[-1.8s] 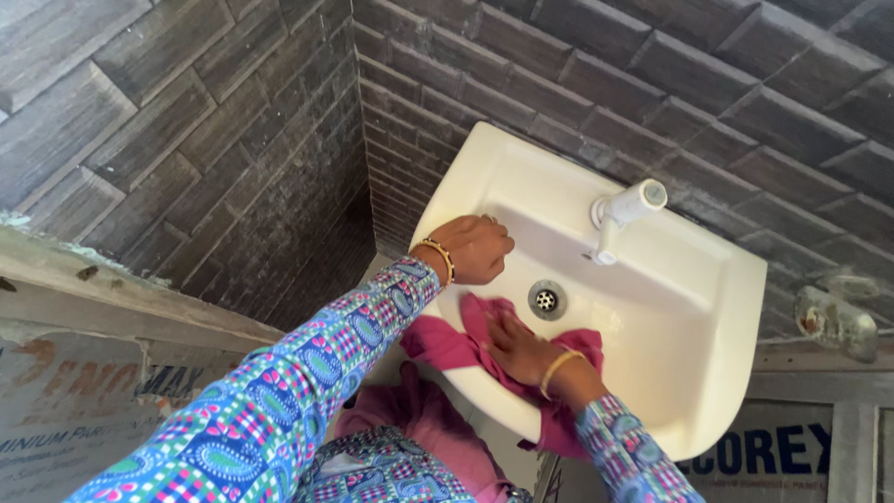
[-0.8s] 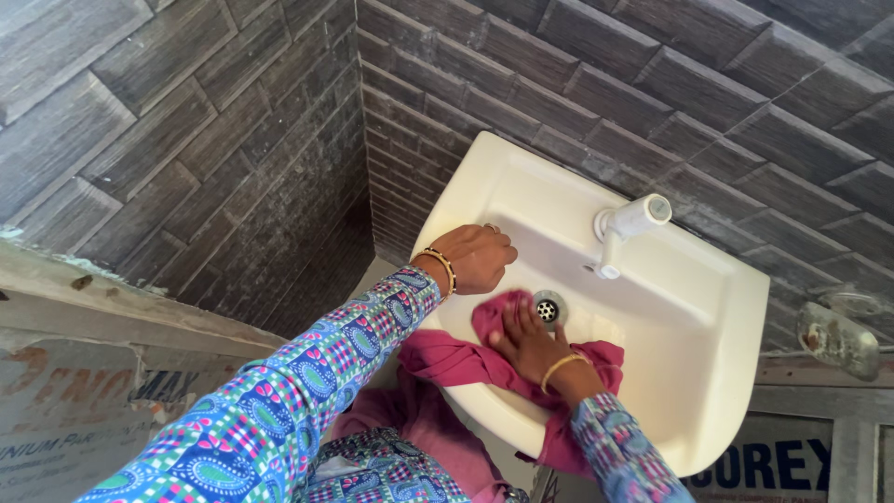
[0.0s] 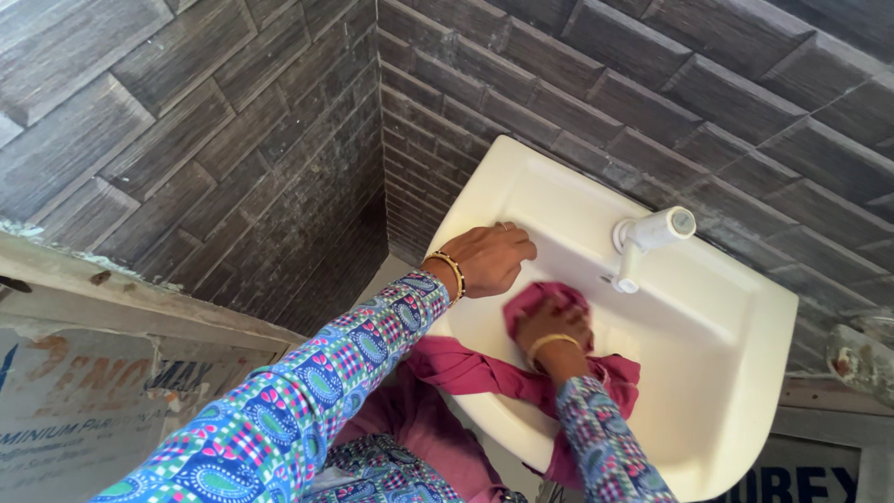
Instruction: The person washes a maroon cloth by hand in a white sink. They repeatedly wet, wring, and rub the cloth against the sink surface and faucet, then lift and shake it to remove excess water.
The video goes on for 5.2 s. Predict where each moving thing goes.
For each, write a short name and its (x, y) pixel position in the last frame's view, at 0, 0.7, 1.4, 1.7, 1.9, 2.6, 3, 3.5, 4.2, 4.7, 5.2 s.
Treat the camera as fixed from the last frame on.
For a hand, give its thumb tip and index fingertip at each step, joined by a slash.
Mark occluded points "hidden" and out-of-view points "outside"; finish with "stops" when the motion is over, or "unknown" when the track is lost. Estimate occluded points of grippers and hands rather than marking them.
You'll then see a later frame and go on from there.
maroon cloth: (531, 363) (549, 376) (550, 379) (562, 365) (545, 365) (547, 367) (553, 362) (592, 395) (539, 367) (539, 365) (583, 360)
left hand: (514, 263)/(525, 259) (523, 258)/(529, 252) (524, 231)/(531, 237) (525, 207)/(536, 223) (527, 208)/(537, 225) (526, 220)/(533, 234) (532, 240)/(532, 247) (534, 261)/(519, 264) (524, 276)/(515, 269) (593, 358)/(586, 346) (602, 391)/(596, 376)
right hand: (520, 314)/(559, 295) (450, 371)/(456, 324) (424, 371)/(470, 314) (446, 284)/(492, 268) (429, 347)/(474, 294) (437, 353)/(472, 307) (438, 332)/(472, 301) (568, 477)/(540, 397) (555, 388)/(562, 350) (467, 400)/(512, 362) (669, 446)/(674, 414)

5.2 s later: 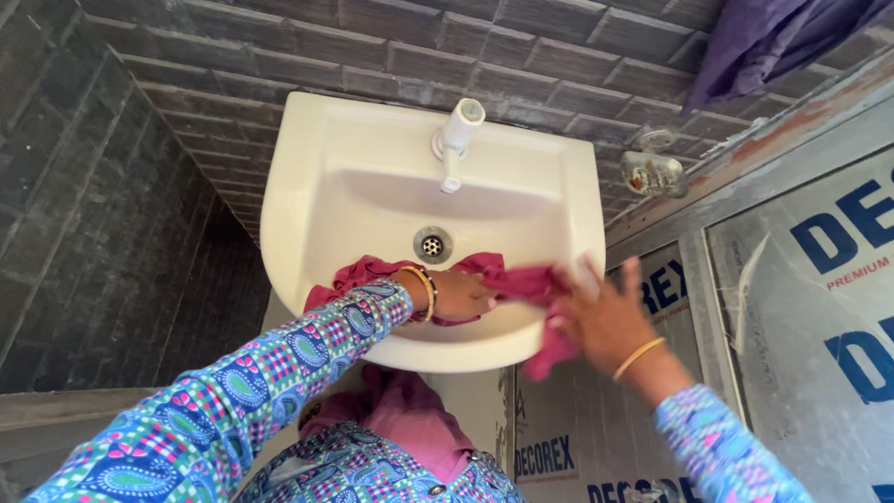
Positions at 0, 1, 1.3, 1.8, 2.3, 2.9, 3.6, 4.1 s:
maroon cloth: (468, 286) (424, 283) (425, 269) (463, 279) (459, 243) (432, 261) (447, 262) (450, 274)
left hand: (493, 306)/(488, 297) (575, 281)/(579, 243) (588, 258)/(577, 196) (586, 253)/(578, 166) (572, 279)/(578, 210) (604, 249)/(581, 159) (555, 304)/(590, 252) (557, 368)/(581, 307)
right hand: (553, 322)/(550, 296) (593, 221)/(623, 207) (591, 186)/(601, 179) (578, 195)/(583, 157) (584, 244)/(593, 204) (580, 193)/(580, 156) (582, 284)/(600, 250) (581, 329)/(593, 298)

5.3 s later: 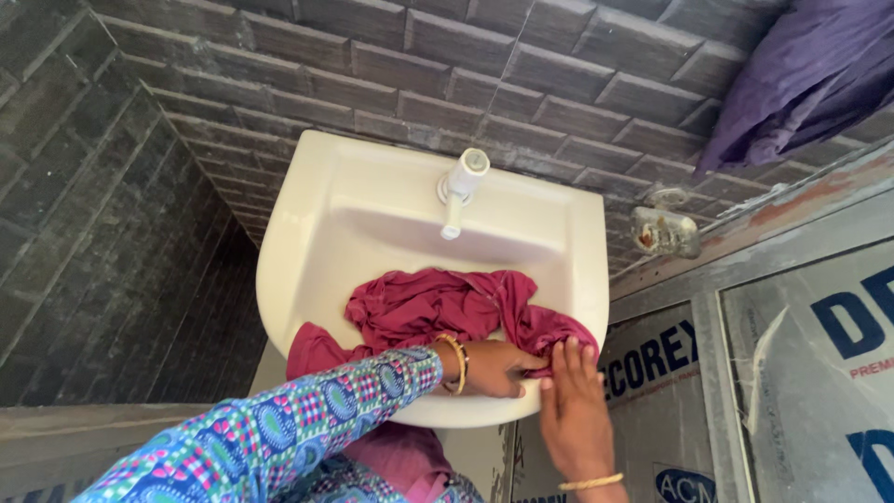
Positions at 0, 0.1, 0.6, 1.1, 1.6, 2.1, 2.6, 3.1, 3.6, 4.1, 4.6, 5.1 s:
maroon cloth: (440, 310) (436, 310) (436, 294) (430, 304) (403, 318) (406, 295) (455, 293) (470, 335) (376, 307) (397, 282) (414, 345) (423, 284)
left hand: (520, 395)/(545, 361) (526, 396)/(551, 351) (532, 313)/(568, 272) (455, 314)/(472, 290) (402, 342)/(401, 322) (410, 340)/(395, 291) (462, 342)/(451, 282) (467, 379)/(468, 357) (379, 333)/(373, 310) (393, 314)/(399, 283) (404, 369)/(386, 359) (432, 323)/(432, 292)
right hand: (548, 380)/(560, 343) (555, 366)/(571, 328) (570, 278)/(591, 244) (523, 326)/(526, 293) (419, 375)/(428, 348) (406, 341)/(436, 286) (474, 340)/(491, 292) (481, 326)/(487, 302) (383, 326)/(389, 285) (413, 306)/(410, 261) (437, 371)/(420, 347) (437, 311)/(429, 274)

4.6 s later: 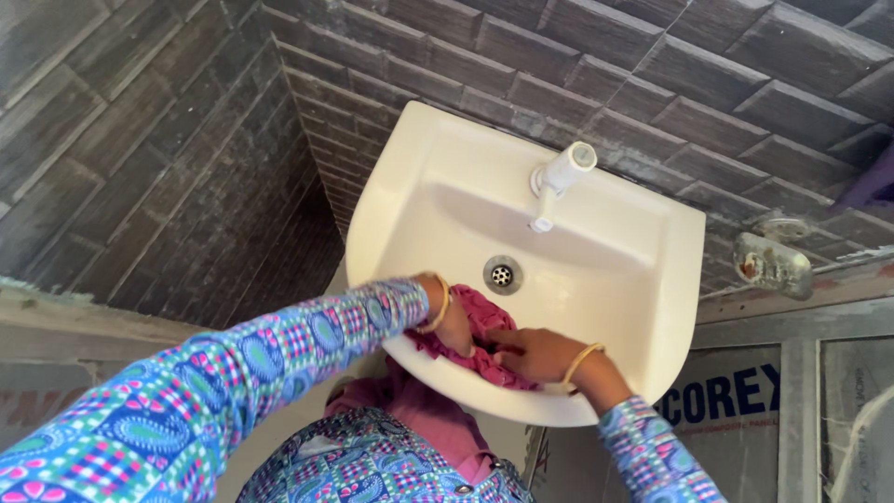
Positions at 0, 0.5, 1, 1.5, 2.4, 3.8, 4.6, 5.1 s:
maroon cloth: (475, 330) (487, 271) (503, 323) (533, 286) (435, 297) (452, 327) (506, 337) (456, 325)
left hand: (462, 351)/(443, 338) (491, 311)/(493, 281) (502, 365)/(490, 355) (525, 334)/(534, 304) (424, 316)/(428, 291) (456, 334)/(428, 320) (515, 378)/(510, 374) (437, 347)/(436, 330)
right hand: (496, 359)/(480, 333) (497, 300)/(494, 262) (518, 368)/(508, 339) (544, 309)/(541, 282) (447, 332)/(441, 314) (465, 336)/(458, 325) (532, 365)/(533, 342) (457, 368)/(474, 322)

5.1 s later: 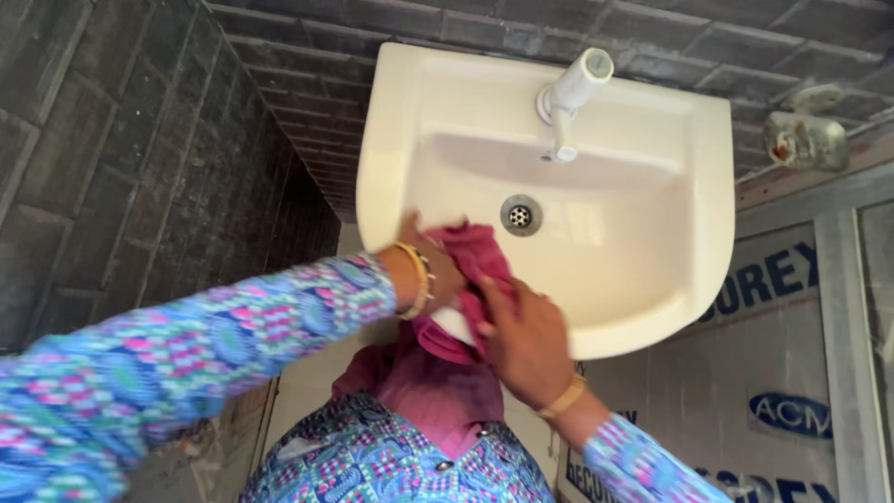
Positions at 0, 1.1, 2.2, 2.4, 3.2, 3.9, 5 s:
maroon cloth: (468, 282) (519, 157) (450, 32) (456, 33) (432, 47) (607, 85) (575, 85)
left hand: (452, 308)/(447, 290) (569, 88)/(583, 50) (374, 42)/(366, 31) (368, 42)/(352, 25) (355, 14)/outside (458, 17)/(461, 13) (496, 51)/(505, 43)
right hand: (479, 327)/(488, 276) (507, 198)/(552, 130) (428, 85)/(407, 45) (445, 62)/(421, 22) (429, 65)/(393, 46) (679, 94)/(655, 64) (647, 6)/(607, 62)

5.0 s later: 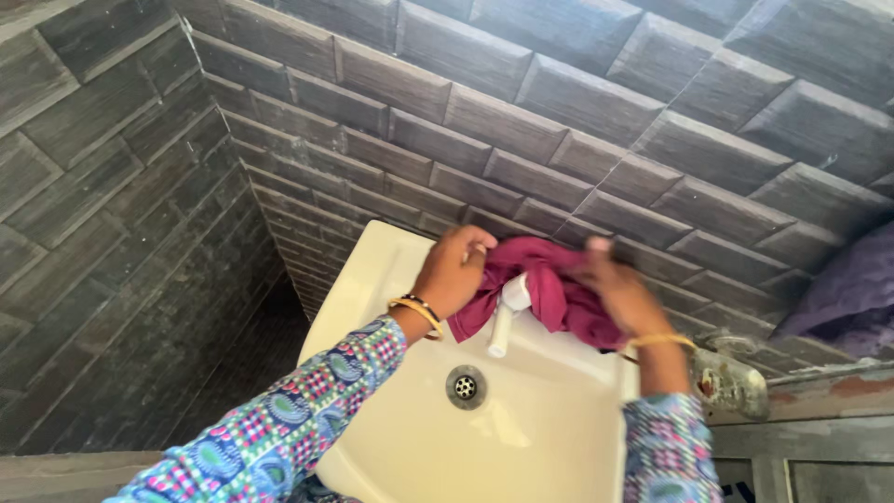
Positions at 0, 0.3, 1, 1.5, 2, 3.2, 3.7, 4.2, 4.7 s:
maroon cloth: (542, 286) (583, 316) (580, 314) (650, 255) (610, 287) (601, 250) (631, 193) (681, 242) (597, 304)
left hand: (478, 249)/(487, 244) (533, 276)/(535, 269) (549, 296)/(550, 291) (552, 301)/(550, 277) (548, 294)/(542, 277) (547, 301)/(535, 271) (536, 302)/(528, 291) stops
right hand: (603, 244)/(577, 269) (620, 298)/(638, 316) (627, 291)/(632, 297) (669, 218)/(738, 194) (580, 267)/(646, 247) (566, 231)/(605, 191) (595, 176)/(640, 118) (710, 208)/(810, 204) (620, 278)/(668, 302)

